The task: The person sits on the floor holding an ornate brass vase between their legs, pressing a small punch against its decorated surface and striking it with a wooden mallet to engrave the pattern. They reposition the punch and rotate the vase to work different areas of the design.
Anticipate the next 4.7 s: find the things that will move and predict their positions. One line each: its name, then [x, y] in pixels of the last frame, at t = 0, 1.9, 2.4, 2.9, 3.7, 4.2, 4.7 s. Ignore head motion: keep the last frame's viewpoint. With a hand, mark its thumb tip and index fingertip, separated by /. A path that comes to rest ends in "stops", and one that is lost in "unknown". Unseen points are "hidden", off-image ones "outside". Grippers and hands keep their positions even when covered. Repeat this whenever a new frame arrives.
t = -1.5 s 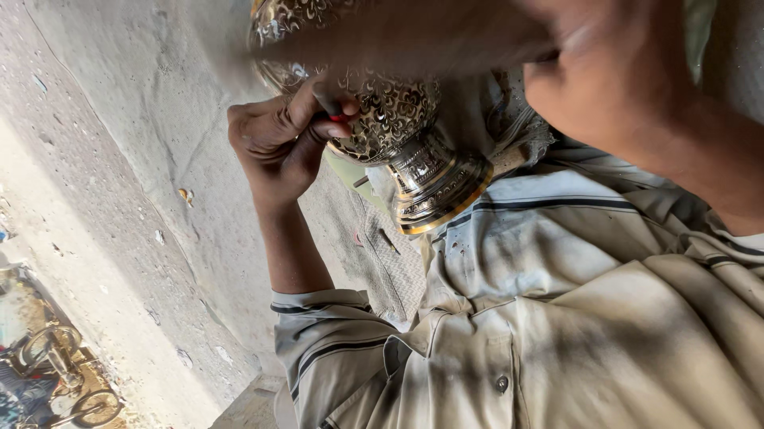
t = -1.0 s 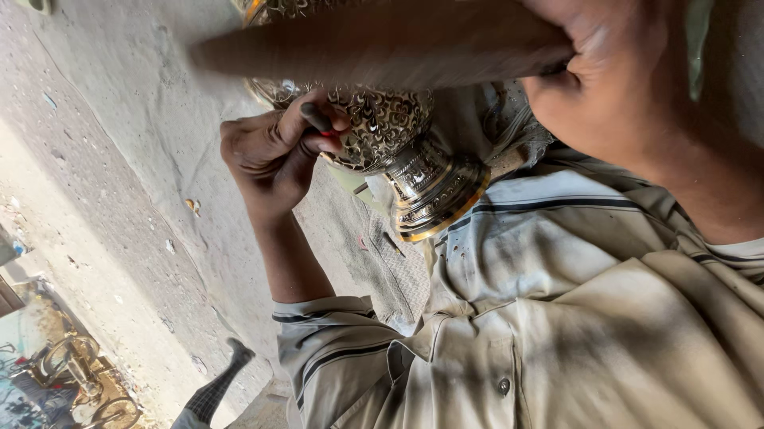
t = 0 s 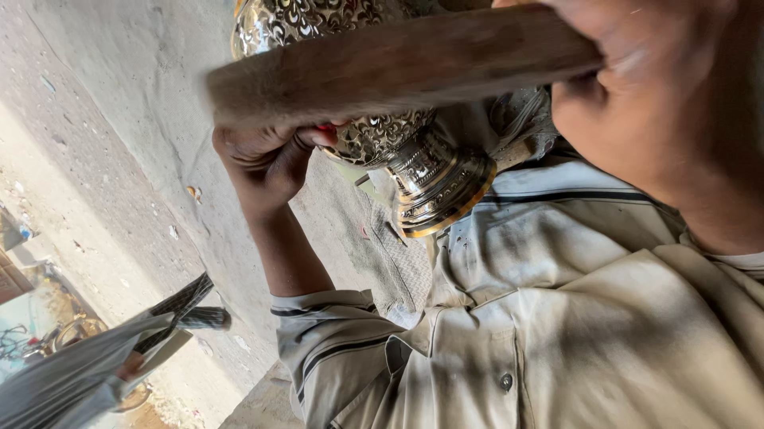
wooden mallet stick: [418, 62] hidden hidden hidden outside [490, 59] [584, 3]
small metal punch with red band: [326, 127] [363, 106] [370, 100] [373, 99] [364, 108] [357, 118] [387, 106]
left hand: [322, 117]/[315, 97] [337, 132]/[349, 95] [359, 129]/[359, 102] [364, 131]/[365, 97] [326, 136]/[361, 83] [335, 124]/[361, 84] [348, 133]/[387, 91]

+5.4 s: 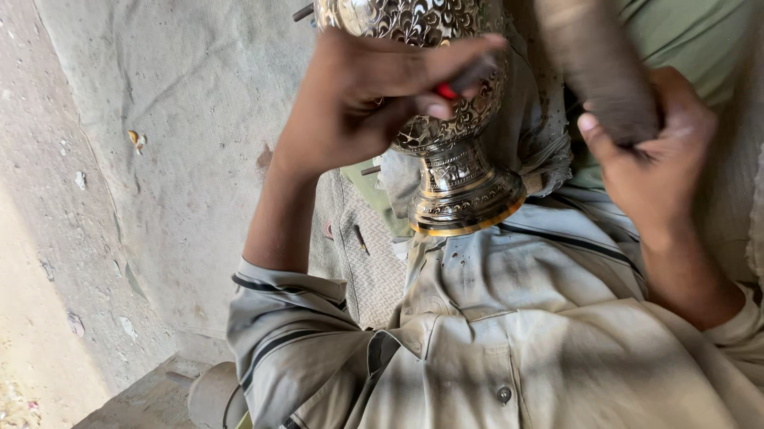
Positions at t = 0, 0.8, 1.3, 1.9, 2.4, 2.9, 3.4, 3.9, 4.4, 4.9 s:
wooden mallet stick: [603, 72] [522, 117] [518, 116] [530, 131] [525, 133] [524, 127] [571, 119] [583, 69] [592, 69] [662, 105]
small metal punch with red band: [462, 81] hidden hidden hidden hidden hidden [404, 128] [431, 117] [459, 118] [460, 129]
left hand: [430, 111]/[463, 67] [407, 127]/[412, 116] [373, 144]/[346, 103] [378, 139]/[377, 143] [401, 131]/[415, 126] [402, 127]/[412, 118] [398, 127]/[412, 120] [393, 130]/[438, 93] [423, 131]/[460, 101] [411, 140]/[465, 116]
right hand: [587, 114]/[613, 104] [627, 155]/[643, 111] [625, 163]/[641, 120] [617, 170]/[631, 131] [619, 171]/[629, 133] [622, 175]/[629, 139] [623, 173]/[626, 142] [637, 109]/[652, 71] [635, 116]/[639, 96] [623, 101]/[673, 76]

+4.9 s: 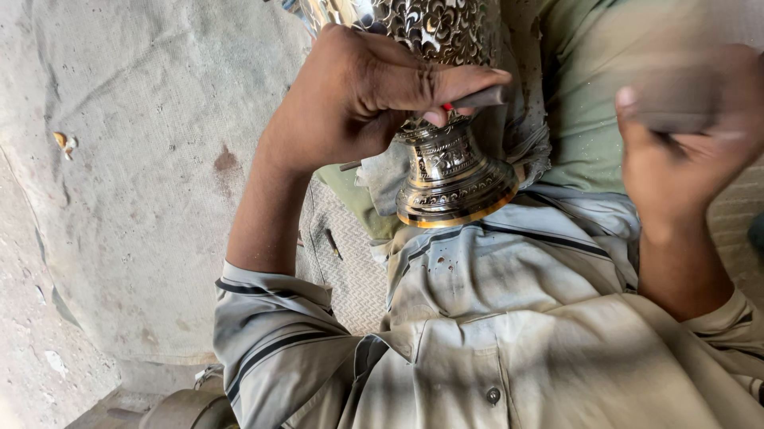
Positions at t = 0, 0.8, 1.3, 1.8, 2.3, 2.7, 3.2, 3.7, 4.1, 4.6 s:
wooden mallet stick: [668, 77] [723, 60] [700, 61] [576, 51] [702, 57] [597, 43] [540, 96] [510, 113] [443, 389] [545, 128]
small metal punch with red band: [469, 100] [461, 86] [454, 83] [450, 81] [437, 85] [418, 90] [395, 103] [337, 88] [275, 100] [384, 77]
left hand: [410, 117]/[482, 80] [412, 98]/[468, 65] [389, 99]/[464, 55] [390, 97]/[457, 58] [388, 99]/[449, 62] [376, 102]/[436, 56] [373, 107]/[425, 70] [341, 106]/[326, 52] [294, 121]/[246, 67] [392, 109]/[368, 37]
right hand: [625, 76]/[685, 45] [642, 78]/[682, 47] [642, 79]/[659, 40] [632, 86]/[636, 58] [632, 81]/[623, 45] [624, 88]/[627, 41] [606, 106]/[621, 67] [558, 161]/[559, 111] outside/[411, 367] [526, 257]/[538, 173]

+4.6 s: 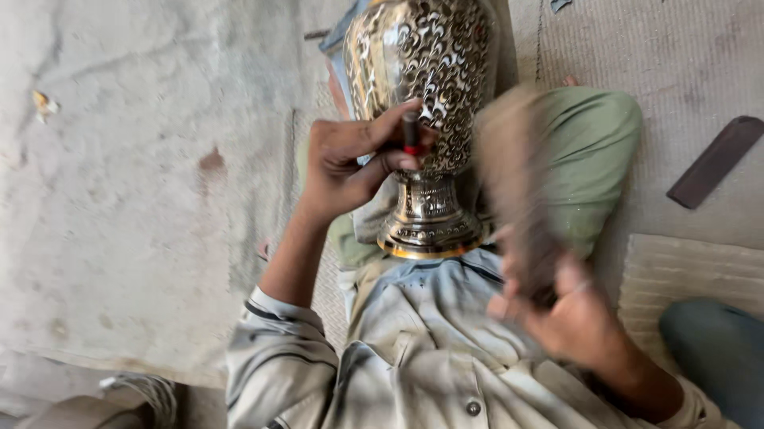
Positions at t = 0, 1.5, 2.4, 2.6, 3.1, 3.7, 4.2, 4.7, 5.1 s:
wooden mallet stick: [519, 203] [593, 142] [468, 163] [466, 154] [450, 165] [454, 167] [585, 183] [566, 155] [499, 194]
small metal punch with red band: [412, 136] [417, 158] hidden hidden hidden hidden [396, 177] [416, 173] [408, 169]
left hand: [410, 161]/[410, 106] [410, 161]/[416, 158] [357, 170]/[360, 158] [355, 167]/[361, 164] [356, 168]/[364, 163] [355, 170]/[359, 149] [408, 173]/[411, 152] [409, 174]/[426, 156] [391, 184]/[430, 181]
right hand: [490, 301]/[510, 236] [589, 167]/[571, 131] [574, 166]/[555, 130] [572, 170]/[555, 132] [558, 180]/[549, 141] [561, 192]/[546, 165] [569, 200]/[565, 186] [587, 185]/[587, 177] [576, 197]/[580, 186]

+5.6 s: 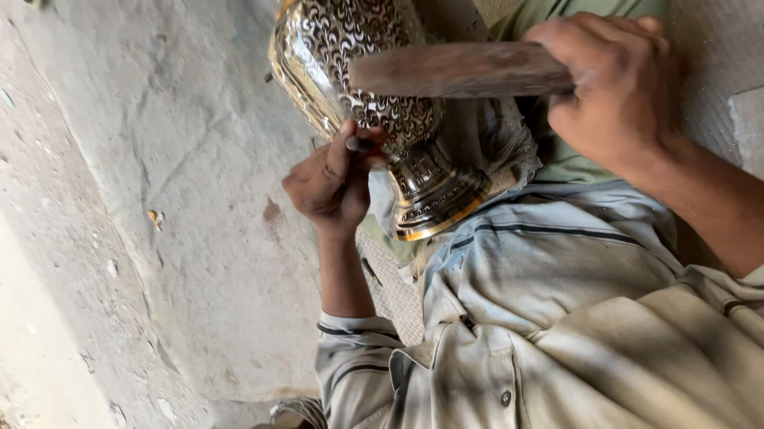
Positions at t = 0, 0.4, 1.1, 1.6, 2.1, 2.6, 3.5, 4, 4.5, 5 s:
wooden mallet stick: [472, 69] [398, 75] [387, 98] [345, 111] [389, 118] [379, 117] [447, 66] [479, 46] outside [363, 62]
small metal punch with red band: [362, 145] [355, 155] [356, 157] [355, 158] hidden hidden hidden [395, 116] [354, 130] [362, 136]
left hand: [362, 143]/[354, 120] [356, 144]/[344, 128] [340, 149]/[347, 140] [342, 151]/[353, 155] [329, 167]/[346, 168] [335, 159]/[345, 154] [376, 144]/[376, 113] [375, 142]/[372, 98] [361, 143]/[326, 111] [356, 151]/[328, 121]
right hand: [551, 71]/[535, 53] [529, 42]/[482, 12] [493, 45]/[457, 17] [490, 50]/[453, 26] [484, 61]/[468, 46] [496, 47]/[462, 32] [544, 4]/outside [562, 45]/[539, 17] outside outside

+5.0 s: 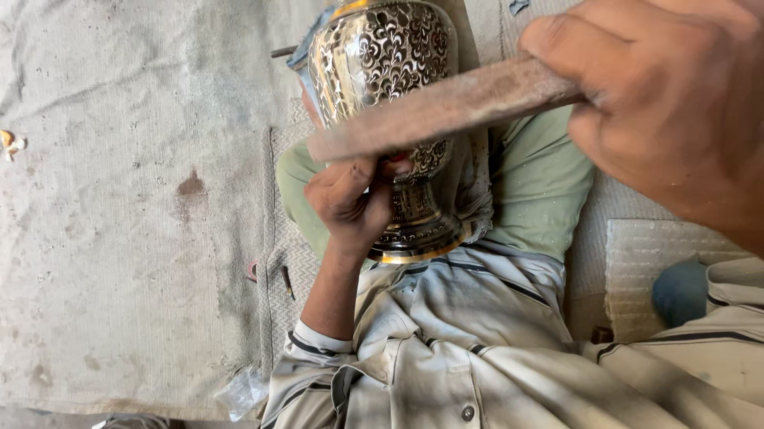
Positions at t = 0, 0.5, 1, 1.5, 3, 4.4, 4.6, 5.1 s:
wooden mallet stick: [460, 105] [439, 92] [506, 4] [464, 62] [463, 71] [416, 90] [417, 95] [358, 96]
small metal punch with red band: [398, 156] [387, 146] [391, 142] [393, 139] [380, 129] [374, 146] stops
left hand: [378, 166]/[383, 133] [376, 165]/[382, 127] [380, 165]/[385, 128] [379, 164]/[386, 120] [375, 152]/[370, 103] [365, 158]/[353, 121] [367, 156]/[353, 123] [366, 159]/[356, 131]
right hand: [572, 88]/[526, 49] [569, 70]/[512, 35] [519, 76]/[503, 37] [512, 64]/[479, 36] [558, 73]/[524, 43] [557, 81]/[524, 40] [556, 89]/[525, 45] [534, 108]/[507, 74]

